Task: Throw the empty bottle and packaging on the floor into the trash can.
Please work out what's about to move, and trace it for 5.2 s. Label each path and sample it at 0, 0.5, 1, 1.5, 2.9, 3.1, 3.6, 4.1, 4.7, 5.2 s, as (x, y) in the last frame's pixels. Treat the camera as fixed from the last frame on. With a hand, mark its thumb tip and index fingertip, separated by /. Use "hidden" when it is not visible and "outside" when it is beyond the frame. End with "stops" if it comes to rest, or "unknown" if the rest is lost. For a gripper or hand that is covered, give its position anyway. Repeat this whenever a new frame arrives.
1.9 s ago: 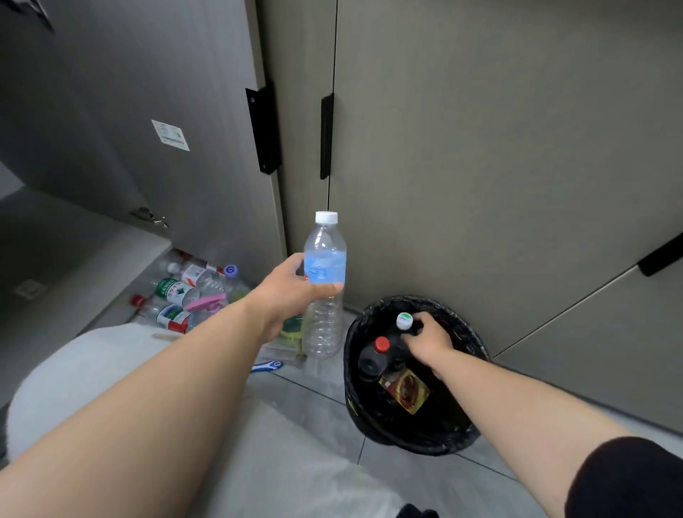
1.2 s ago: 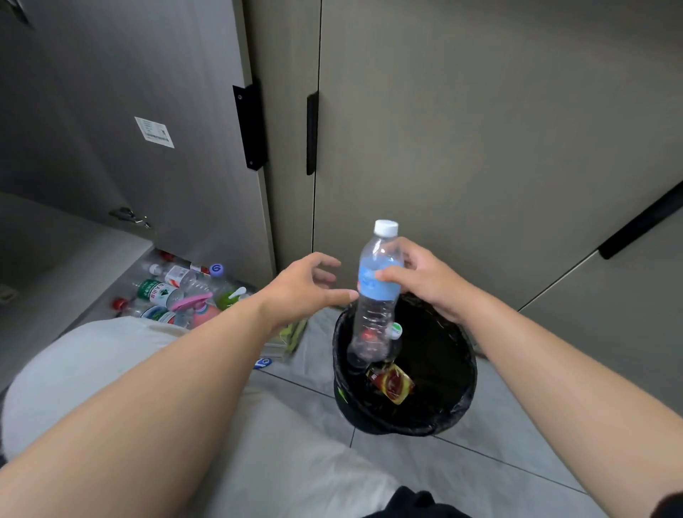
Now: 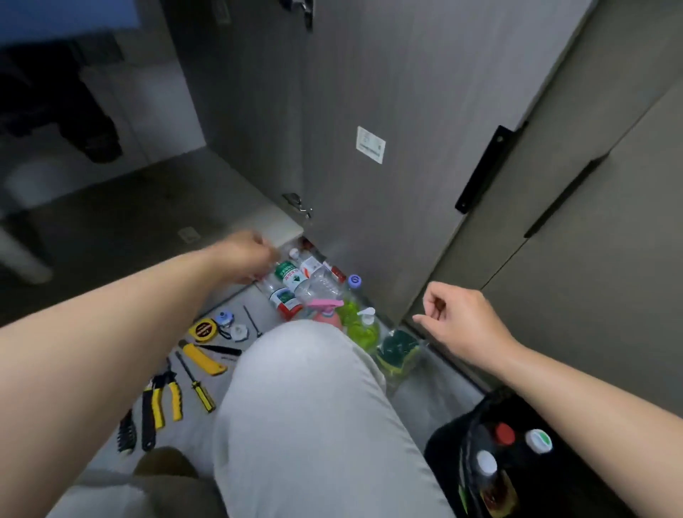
clear bottle with green label and green cap: (293, 279) (293, 279) (284, 278) (282, 280) outside outside outside stops
clear bottle with red cap and picture label: (282, 299) (282, 299) (273, 298) (269, 303) (496, 342) (512, 347) (519, 385) (579, 426) (523, 496) (500, 477)
left hand: (280, 253)/(278, 259) (278, 299)/(270, 305) (285, 291)/(278, 297) (276, 296)/(272, 304) (528, 382)/(491, 327) (539, 386)/(518, 342) (521, 426)/(531, 372) (527, 437)/(521, 365) (474, 383)/(467, 364) (338, 266)/(333, 268)
right hand: (421, 323)/(441, 322) (297, 269)/(295, 273) (278, 293)/(297, 282) (279, 294)/(289, 294) (655, 499)/(664, 468) (585, 507)/(579, 492) (614, 419)/(600, 399) (639, 449)/(623, 416) (557, 499)/(546, 480) (432, 324)/(429, 321)

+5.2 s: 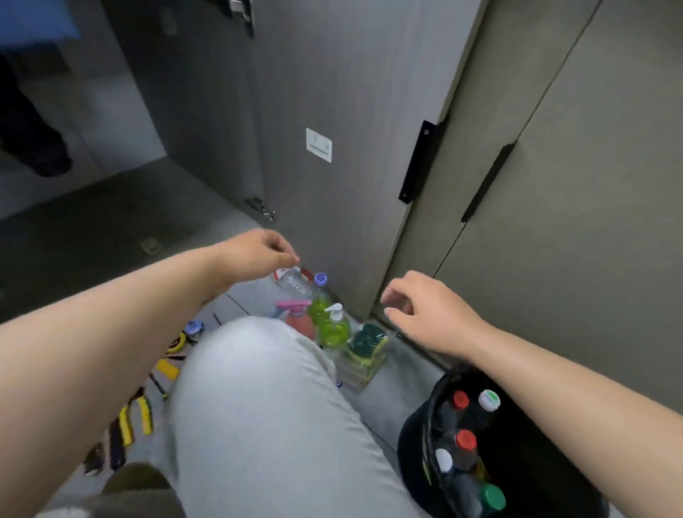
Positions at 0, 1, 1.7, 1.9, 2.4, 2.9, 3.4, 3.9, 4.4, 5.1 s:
clear bottle with white cap and red-white label: (293, 281) (268, 291) (222, 317) (224, 319) (224, 317) (219, 263) (372, 228) (429, 336) (437, 362) (556, 397)
clear bottle with red cap and picture label: (287, 261) (287, 261) (285, 260) (288, 260) (264, 293) (264, 242) (430, 267) (534, 428) (487, 442) (487, 442)
left hand: (293, 261)/(289, 264) (233, 305)/(232, 305) (218, 299)/(228, 313) (217, 298)/(229, 309) (221, 295)/(229, 310) (224, 259)/(213, 246) (406, 182)/(383, 200) (470, 335)/(451, 298) (474, 377)/(461, 328) (483, 385)/(470, 349)
right hand: (385, 309)/(382, 307) (252, 299)/(272, 282) (274, 282)/(290, 257) (279, 280)/(292, 259) (254, 293)/(264, 273) (246, 244)/(250, 216) (399, 204)/(410, 217) (537, 410)/(551, 397) (520, 420)/(522, 403) (602, 372)/(594, 366)

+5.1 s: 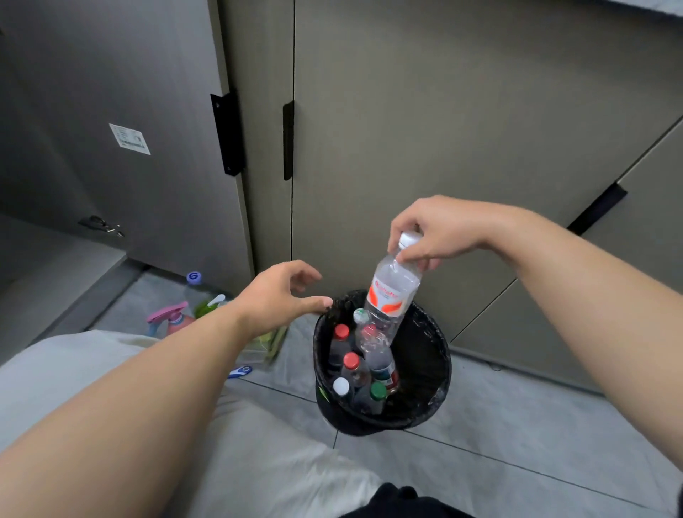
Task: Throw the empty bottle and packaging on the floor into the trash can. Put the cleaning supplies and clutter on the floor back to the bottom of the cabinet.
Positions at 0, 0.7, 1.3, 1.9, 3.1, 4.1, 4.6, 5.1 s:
clear bottle with white cap and red-white label: (390, 293) (399, 386) hidden hidden hidden hidden hidden hidden
pink spray bottle: (174, 319) (174, 319) (174, 319) (174, 319) (128, 294) (134, 274) stops
pump bottle of green soap: (209, 307) (209, 307) (209, 307) (214, 318) (35, 316) (150, 298) (167, 291) (170, 290)
left hand: (333, 302)/(321, 281) (302, 291)/(299, 286) (97, 309)/(98, 310) (122, 334)/(131, 319) (26, 316)/outside (73, 323)/(60, 316) (50, 342)/(46, 355) (66, 328)/(66, 327)
right hand: (399, 259)/(394, 257) (390, 369)/(394, 358) (240, 311)/(233, 292) (216, 297)/(216, 296) (105, 270)/(121, 268) (120, 274)/(121, 275) (141, 270)/(141, 261) (182, 269)/(181, 273)

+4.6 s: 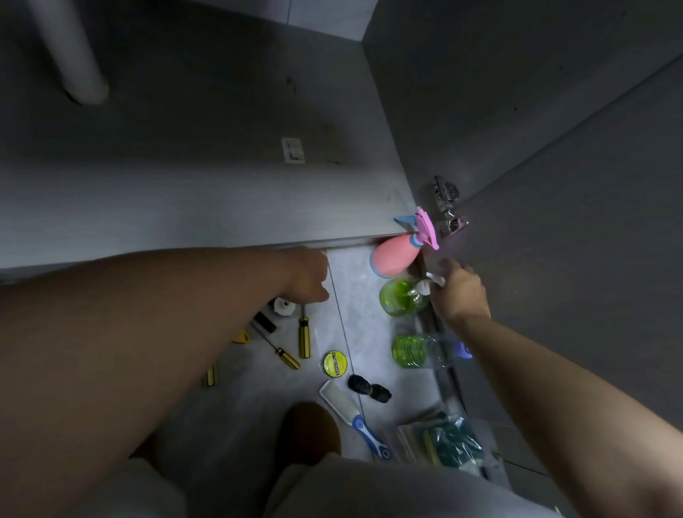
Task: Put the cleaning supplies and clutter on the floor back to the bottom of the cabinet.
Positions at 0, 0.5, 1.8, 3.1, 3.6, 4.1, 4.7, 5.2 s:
purple-capped bottle of green liquid: (427, 350) (426, 345) (411, 332) stops
plastic bag of sponges: (448, 442) (448, 442) (445, 441) (369, 272) stops
small black bundle: (369, 389) (369, 389) (369, 389) (368, 388) (383, 338) (375, 330) stops
small round yellow tin: (335, 363) (335, 363) (335, 363) (335, 363) (335, 363) (346, 362) (354, 340) (362, 327)
blue and white brush: (354, 418) (354, 418) (354, 418) (354, 418) (354, 418) (351, 411) (410, 412) (396, 391)
left hand: (331, 286)/(312, 284) (354, 293)/(347, 277) (361, 355)/(360, 347) (382, 265)/(365, 270) (373, 256)/(352, 272) (345, 366)/(348, 349) (359, 346)/(352, 327) (326, 354)/(332, 346)
right hand: (435, 284)/(440, 272) (476, 339)/(466, 335) (447, 424)/(432, 434) (372, 404)/(376, 380) (380, 352)/(386, 348) (356, 415)/(368, 399) (405, 424)/(410, 428) (372, 378)/(378, 386)

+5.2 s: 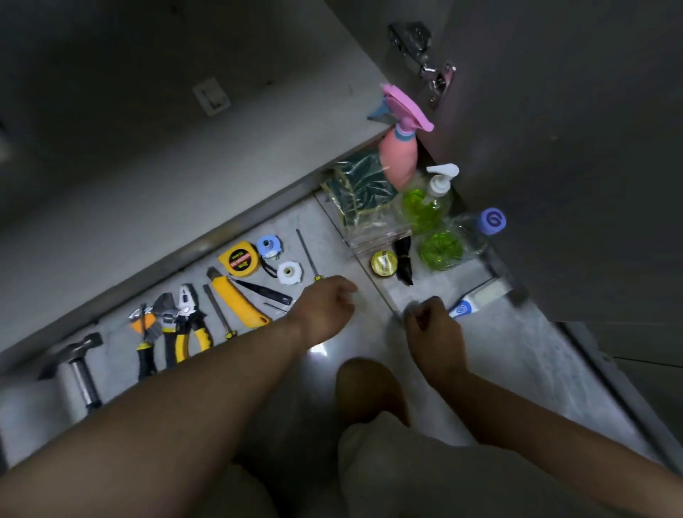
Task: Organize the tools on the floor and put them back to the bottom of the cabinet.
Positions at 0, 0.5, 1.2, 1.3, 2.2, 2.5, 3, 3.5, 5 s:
screwdriver with black and yellow grip: (145, 350) (145, 350) (116, 365) (118, 366) outside stops
claw hammer with black handle: (81, 374) (81, 374) (81, 374) (81, 374) (77, 396) (71, 398) (58, 410) stops
adjustable wrench: (169, 329) (169, 329) (169, 329) (169, 329) (196, 338) (185, 358) (99, 396) (97, 386) (74, 393)
yellow-handled pliers: (190, 320) (190, 320) (190, 320) (190, 320) (190, 320) (190, 320) (190, 320) (210, 313) (126, 372)
large yellow-handled screwdriver: (220, 314) (220, 314) (220, 314) (222, 334) outside stops
left hand: (344, 308)/(350, 296) (45, 402)/(55, 373) (170, 371)/(151, 356) (191, 369)/(167, 353) (90, 423)/(82, 419) (88, 418)/(78, 417) (108, 392)/(128, 387) (113, 390)/(101, 379) (147, 367)/(135, 374)
right hand: (409, 313)/(418, 319) (291, 319)/(296, 310) (234, 361)/(233, 351) (231, 371)/(234, 365) (203, 335)/(215, 329) (180, 360)/(204, 368) (138, 385)/(131, 392) (221, 346)/(222, 317) (172, 370)/(144, 330)

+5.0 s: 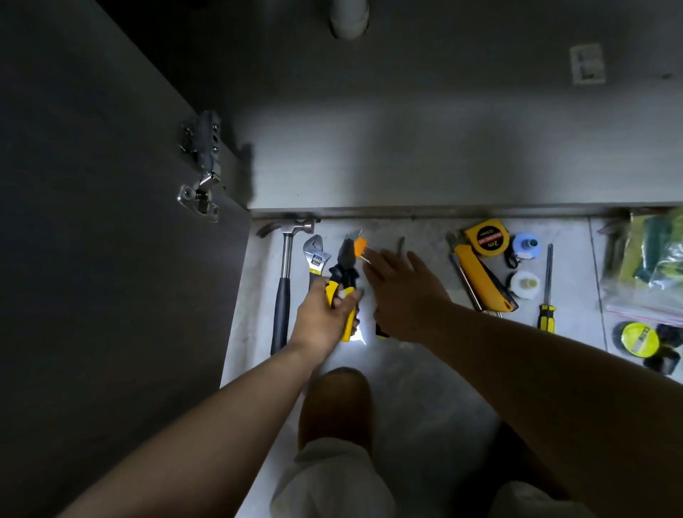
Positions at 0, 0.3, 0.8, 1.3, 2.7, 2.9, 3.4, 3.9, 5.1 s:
screwdriver with black and yellow grip: (388, 310) (388, 310) (388, 310) (388, 310) (436, 289) (405, 279) (397, 283) (381, 275) (375, 279)
yellow-handled pliers: (343, 284) (350, 277) (348, 271) stops
hex key set in orange holder: (361, 248) (361, 248) (365, 253) (368, 264) (580, 262) stops
yellow-handled screwdriver: (547, 299) (547, 299) (547, 299) (547, 299) (547, 299) (547, 299) (552, 310) (456, 295) (392, 276)
large yellow-handled screwdriver: (470, 283) (470, 283) (470, 283) (470, 283) (470, 283) (470, 283) (470, 283) (470, 283) (494, 305)
left hand: (359, 290)/(344, 290) (367, 303)/(346, 283) (358, 310)/(332, 273) (364, 307)/(327, 273) (429, 324)/(418, 304) (405, 311)/(385, 287) (400, 314)/(386, 282) (392, 309)/(385, 276) (433, 334)/(443, 298)
right hand: (376, 307)/(367, 256) (388, 307)/(384, 263) (379, 263)/(383, 242) (380, 277)/(392, 255) (489, 331)/(486, 328) (464, 345)/(463, 342) (538, 340)/(551, 351) (460, 332)/(461, 339) (464, 331)/(468, 332)

